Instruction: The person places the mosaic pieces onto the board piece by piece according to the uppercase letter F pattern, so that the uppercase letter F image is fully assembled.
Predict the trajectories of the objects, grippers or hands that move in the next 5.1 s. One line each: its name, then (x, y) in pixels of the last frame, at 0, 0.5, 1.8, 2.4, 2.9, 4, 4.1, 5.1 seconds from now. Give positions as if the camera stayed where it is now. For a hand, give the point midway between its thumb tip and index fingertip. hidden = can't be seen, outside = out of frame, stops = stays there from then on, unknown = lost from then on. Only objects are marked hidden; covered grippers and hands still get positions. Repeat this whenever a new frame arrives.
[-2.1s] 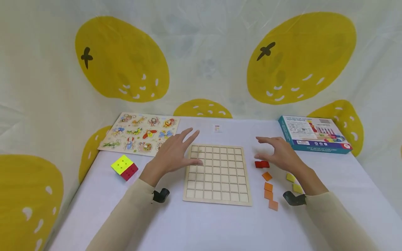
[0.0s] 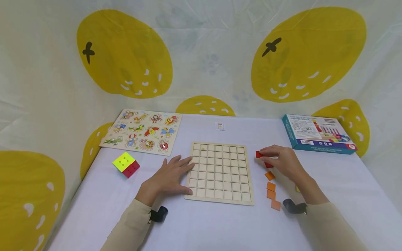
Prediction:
red square mosaic tile: (258, 154) (254, 153) (215, 151) (211, 153) stops
right hand: (265, 157) (260, 154) (220, 153) (216, 155) (216, 155) (221, 151) (224, 150) (271, 156)

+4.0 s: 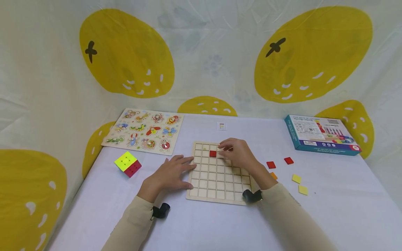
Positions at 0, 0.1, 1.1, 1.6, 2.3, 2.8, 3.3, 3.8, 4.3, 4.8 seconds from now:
red square mosaic tile: (271, 165) (271, 165) (271, 165) (271, 164) (270, 163) (270, 152) (264, 148) (250, 147) (233, 149) (222, 153)
right hand: (223, 151) (226, 150) (273, 157) (274, 165) (274, 165) (277, 153) (270, 149) (256, 148) (238, 151) (226, 154)

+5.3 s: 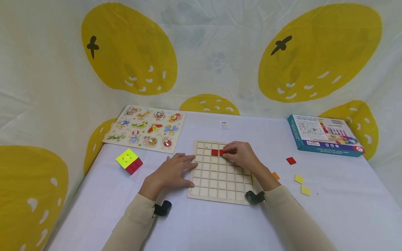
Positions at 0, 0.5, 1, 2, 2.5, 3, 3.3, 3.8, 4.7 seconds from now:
right hand: (226, 154) (226, 154) (227, 155) (228, 153) (249, 148) (277, 153) (288, 159) (293, 164) (294, 163)

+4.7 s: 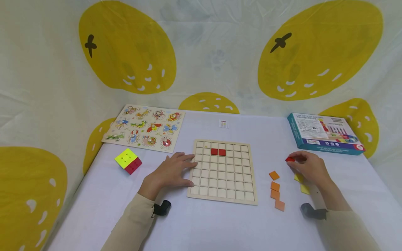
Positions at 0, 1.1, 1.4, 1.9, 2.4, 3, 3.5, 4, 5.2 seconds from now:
red square mosaic tile: (290, 160) (278, 145) (268, 145) (248, 148) (234, 151) (230, 153) stops
right hand: (294, 162) (282, 146) (274, 146) (253, 149) (238, 152) (235, 154) (235, 155) (234, 155) (255, 149)

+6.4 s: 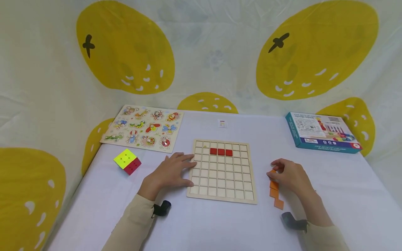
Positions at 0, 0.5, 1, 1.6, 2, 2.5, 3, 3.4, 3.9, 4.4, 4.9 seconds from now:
orange square mosaic tile: (273, 173) (276, 168) (276, 161) (258, 160) (242, 160) (223, 159) (216, 158) stops
right hand: (275, 172) (276, 168) (276, 159) (261, 161) (246, 160) (227, 161) (220, 160) (218, 161) (218, 161) (218, 161) (230, 158)

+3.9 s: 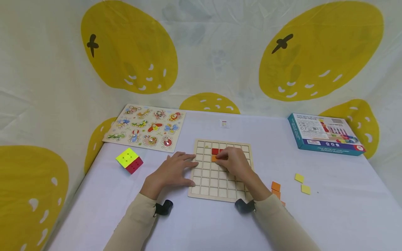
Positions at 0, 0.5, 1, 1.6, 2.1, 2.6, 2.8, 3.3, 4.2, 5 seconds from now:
orange square mosaic tile: (276, 186) (276, 186) (276, 186) (276, 186) (276, 186) (274, 182) (273, 177) (272, 176) (260, 163) (219, 166)
right hand: (219, 161) (220, 161) (232, 159) (275, 166) (280, 183) (279, 183) (277, 181) (275, 179) (264, 164) (223, 169)

